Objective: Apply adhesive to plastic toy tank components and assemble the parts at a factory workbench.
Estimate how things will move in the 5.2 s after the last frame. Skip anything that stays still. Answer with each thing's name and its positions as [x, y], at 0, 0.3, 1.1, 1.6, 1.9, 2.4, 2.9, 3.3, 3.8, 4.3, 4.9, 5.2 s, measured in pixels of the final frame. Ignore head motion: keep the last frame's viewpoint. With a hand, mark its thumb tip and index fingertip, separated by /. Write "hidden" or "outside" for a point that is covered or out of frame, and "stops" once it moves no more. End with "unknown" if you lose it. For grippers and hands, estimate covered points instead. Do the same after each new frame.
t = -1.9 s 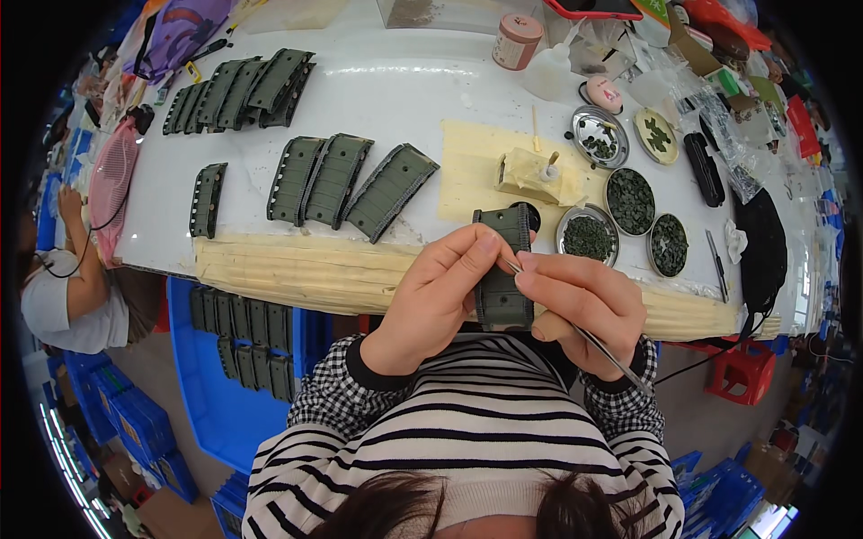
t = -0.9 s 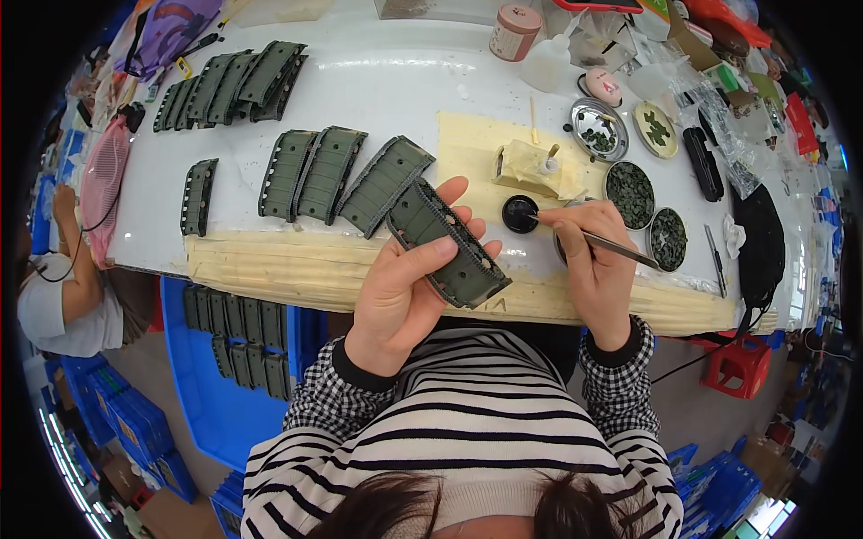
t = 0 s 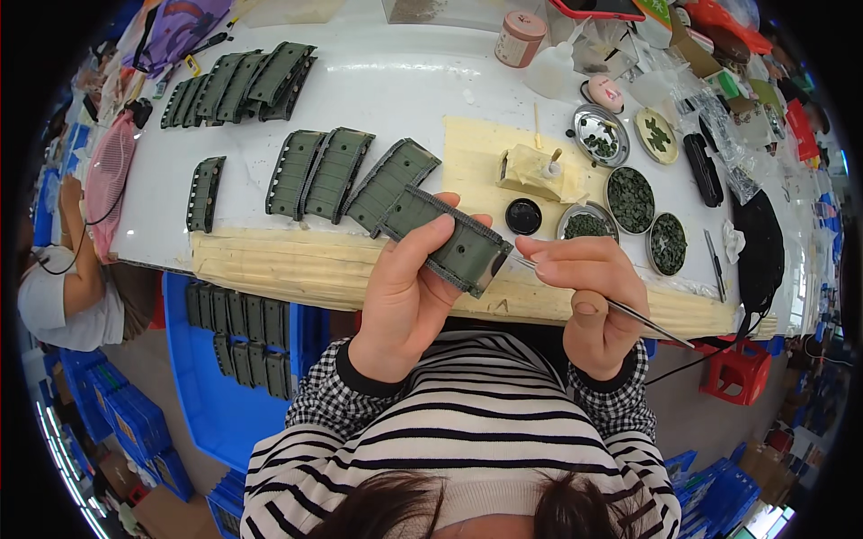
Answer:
green plastic toy tank hull: [448, 241] [447, 241] [446, 242] [449, 243] [452, 246] [454, 246] [458, 250] [458, 251] [438, 246] [464, 245] [487, 256] [524, 296]
metal tweezers: [610, 303] [601, 299] [593, 307] [590, 319] [585, 330] [575, 329] [576, 343] [575, 343] [649, 249] [639, 234] [652, 241] [613, 271]
right hand: [560, 287]/[541, 268] [555, 286]/[538, 265] [534, 291]/[530, 269] [538, 291]/[534, 274] [533, 314]/[537, 282] [524, 321]/[534, 285] [530, 317]/[535, 285] [525, 324]/[533, 289] [624, 227]/[616, 221] [614, 215]/[610, 213] [624, 221]/[613, 217] [579, 267]/[553, 261]

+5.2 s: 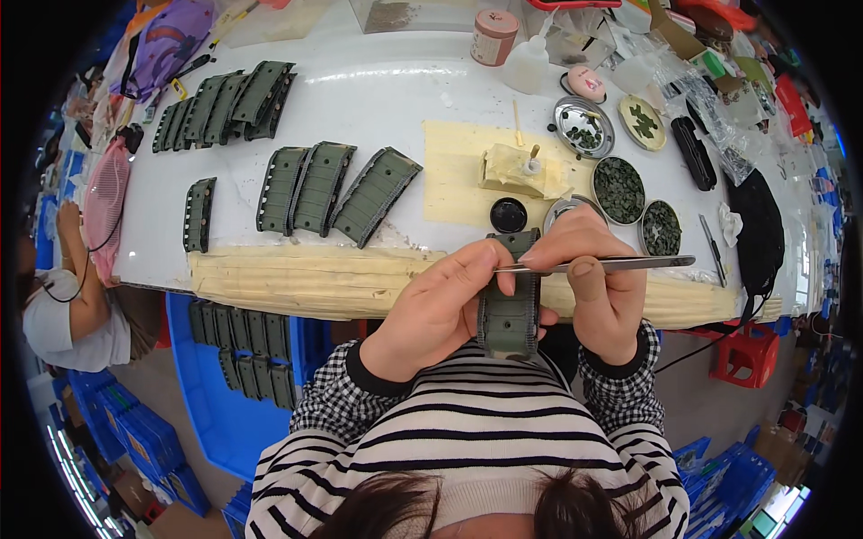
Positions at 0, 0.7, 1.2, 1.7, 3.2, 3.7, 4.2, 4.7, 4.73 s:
green plastic toy tank hull: [510, 296] [487, 274] [486, 272] [441, 250] [441, 233] [443, 233] [445, 234] [438, 198] [437, 197]
metal tweezers: [597, 265] [560, 338] [560, 337] [581, 244] [570, 316] [561, 325] [562, 329] [634, 298] [632, 297]
left hand: [479, 245]/[507, 287] [465, 240]/[493, 263] [467, 240]/[498, 263] [450, 259]/[433, 190] [425, 214]/[438, 193] [429, 212]/[442, 195] [430, 214]/[446, 195] [359, 186]/[431, 162] [360, 185]/[436, 162]
right hand: [562, 263]/[536, 259] [499, 336]/[504, 281] [493, 334]/[501, 280] [542, 223]/[539, 216] [520, 309]/[506, 287] [508, 318]/[500, 290] [517, 336]/[510, 291] [666, 322]/[592, 259] [662, 322]/[589, 261]

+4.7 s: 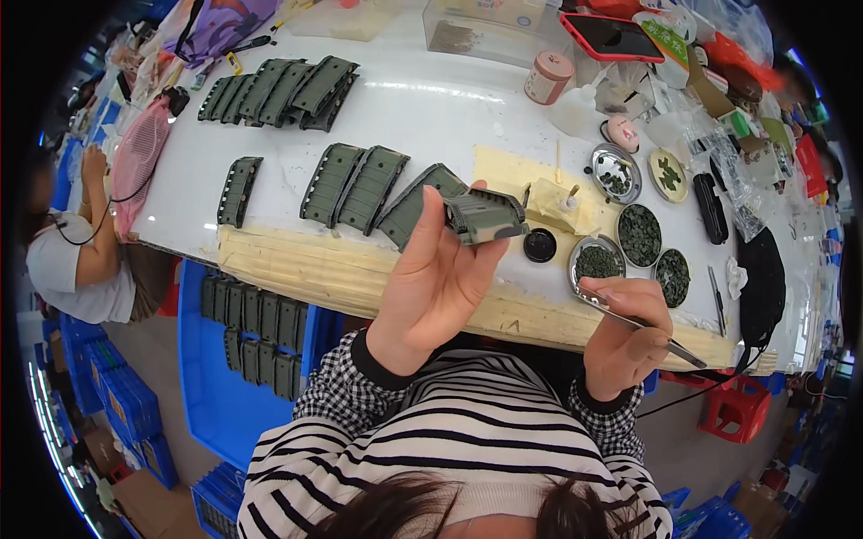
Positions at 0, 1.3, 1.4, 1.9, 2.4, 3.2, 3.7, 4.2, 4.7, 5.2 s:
green plastic toy tank hull: [484, 217] [547, 338] [533, 355] [508, 302] [502, 296] [499, 293] [502, 282] [513, 292] stops
metal tweezers: [643, 327] [617, 330] [620, 319] [651, 256] [640, 250] [668, 258] [624, 330] [603, 311] [579, 335] [601, 327]
left hand: [417, 192]/[487, 185] [516, 346]/[550, 308] [512, 378]/[550, 335] [511, 314]/[525, 267] [508, 306]/[518, 260] [505, 303]/[513, 262] [510, 292]/[507, 231] [511, 317]/[520, 262] stops
right hand: [667, 351]/[609, 293] [546, 377]/[601, 328] [581, 365]/[603, 321] [642, 245]/[642, 235] [633, 240]/[641, 237] [655, 237]/[656, 224] [589, 281]/[598, 280] [554, 275]/[562, 257] [556, 279]/[559, 261] [565, 287]/[566, 267]

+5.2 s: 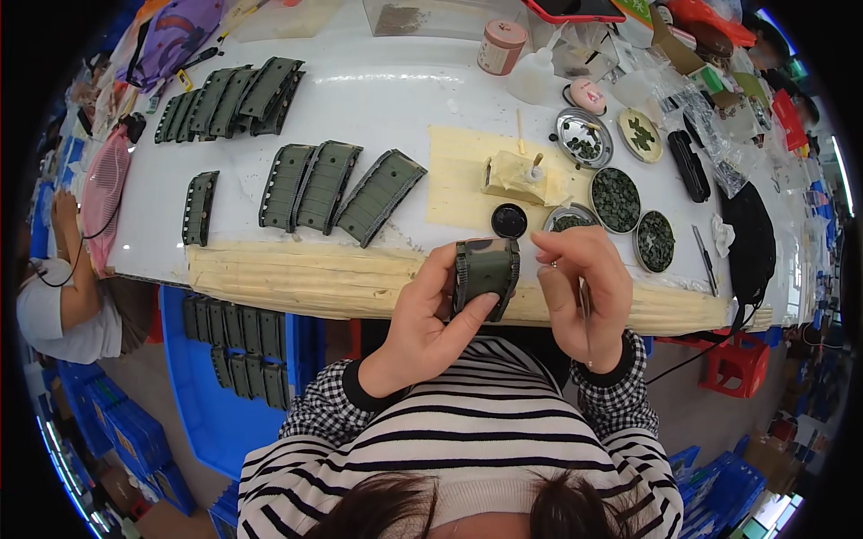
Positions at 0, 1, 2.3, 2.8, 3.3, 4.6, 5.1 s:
green plastic toy tank hull: [485, 276] [473, 274] [473, 274] [473, 272] [457, 254] [487, 283] [491, 288]
metal tweezers: [584, 303] [671, 248] [683, 259] [640, 293] [550, 330] [540, 333] [551, 340]
left hand: [485, 300]/[485, 246] [481, 294]/[479, 240] [478, 288]/[419, 195] [484, 286]/[502, 256] [471, 266]/[484, 264] [488, 296]/[486, 215] [489, 300]/[496, 220]
right hand: [540, 263]/[538, 242] [659, 243]/[666, 237] [663, 240]/[669, 234] [587, 256]/[588, 237] [505, 274]/[508, 263] [526, 278]/[515, 243] [535, 292]/[511, 255]

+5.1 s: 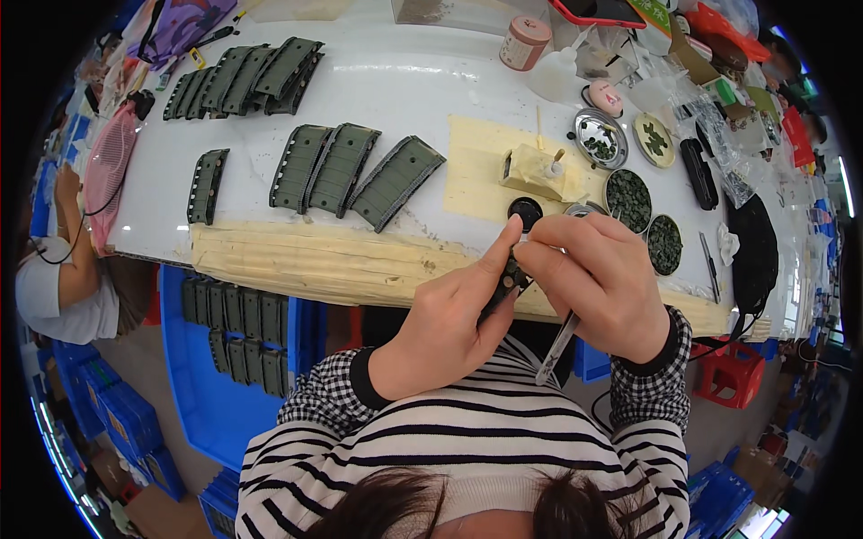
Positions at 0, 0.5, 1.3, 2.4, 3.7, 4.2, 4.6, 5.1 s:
green plastic toy tank hull: [506, 280] [491, 252] [484, 281] [489, 270] [477, 258] [493, 254] [460, 252] [245, 165]
metal tweezers: [565, 334] [634, 229] [668, 273] [640, 230] [637, 256] [578, 206] [619, 224] [644, 255]
thin glue applicator stick: [557, 158] [557, 158] [587, 201] [582, 171] [585, 203] [560, 163] [556, 156] [556, 156]
left hand: [501, 293]/[516, 211] [490, 269]/[495, 230] [468, 239]/[520, 226] [463, 228]/[513, 214] [502, 279]/[482, 207] [450, 257]/[486, 229] [428, 240]/[463, 207] [262, 165]/[229, 158]
right hand: [550, 286]/[530, 247] [602, 176]/[604, 157] [624, 200]/[625, 187] [601, 174]/[604, 167] [595, 199]/[587, 190] [566, 167]/[571, 158] [589, 168]/[599, 149] [621, 209]/[619, 204]

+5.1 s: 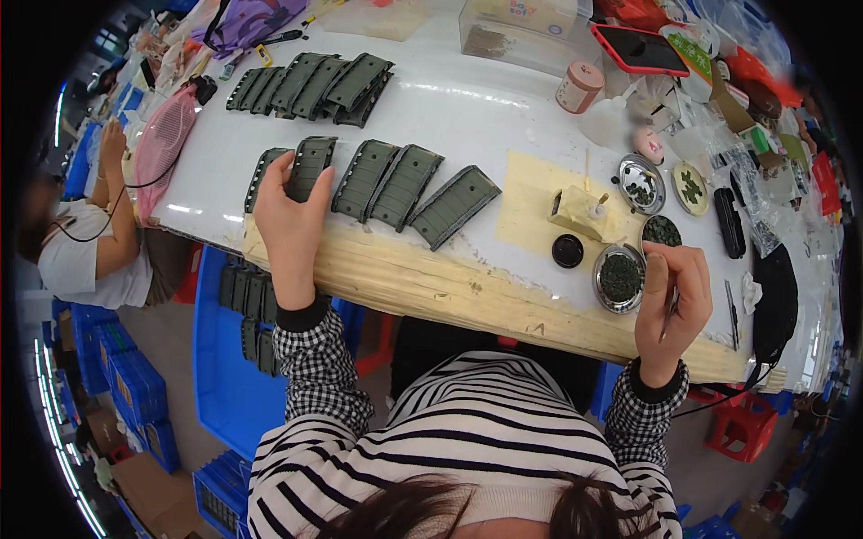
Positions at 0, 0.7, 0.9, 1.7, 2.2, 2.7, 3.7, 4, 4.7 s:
green plastic toy tank hull: [310, 167] [334, 162] [333, 162] [320, 166] [179, 316] [223, 333] [224, 335] [220, 361] [212, 367]
green plastic toy tank hull: [364, 179] [364, 179] [367, 167] [353, 173] [192, 310] [235, 330] [233, 332] [222, 328] [222, 328]
green plastic toy tank hull: [405, 185] [405, 185] [402, 186] [385, 185] [202, 307] [247, 329] [253, 340] stops
green plastic toy tank hull: [454, 206] [460, 203] [446, 191] [458, 186] stops
metal tweezers: [670, 296] [656, 295] [661, 301] [661, 317] [667, 329] [655, 333] [650, 330] [647, 329] [640, 333]
left hand: [327, 170]/[295, 157] [430, 212]/[386, 162] [412, 204]/[377, 160] [384, 208]/[359, 170] [211, 324]/[189, 312] [247, 339]/[231, 329] [238, 338]/[218, 327] [225, 366]/[210, 358] [267, 232]/[245, 218]
right hand: [653, 253]/[652, 247] [637, 256]/[637, 250] [641, 261]/[642, 257] [639, 275]/[641, 270] [647, 271]/[638, 265] [633, 274]/[626, 268] [624, 278]/[619, 274] [624, 279]/[621, 275] [614, 281]/[612, 279]

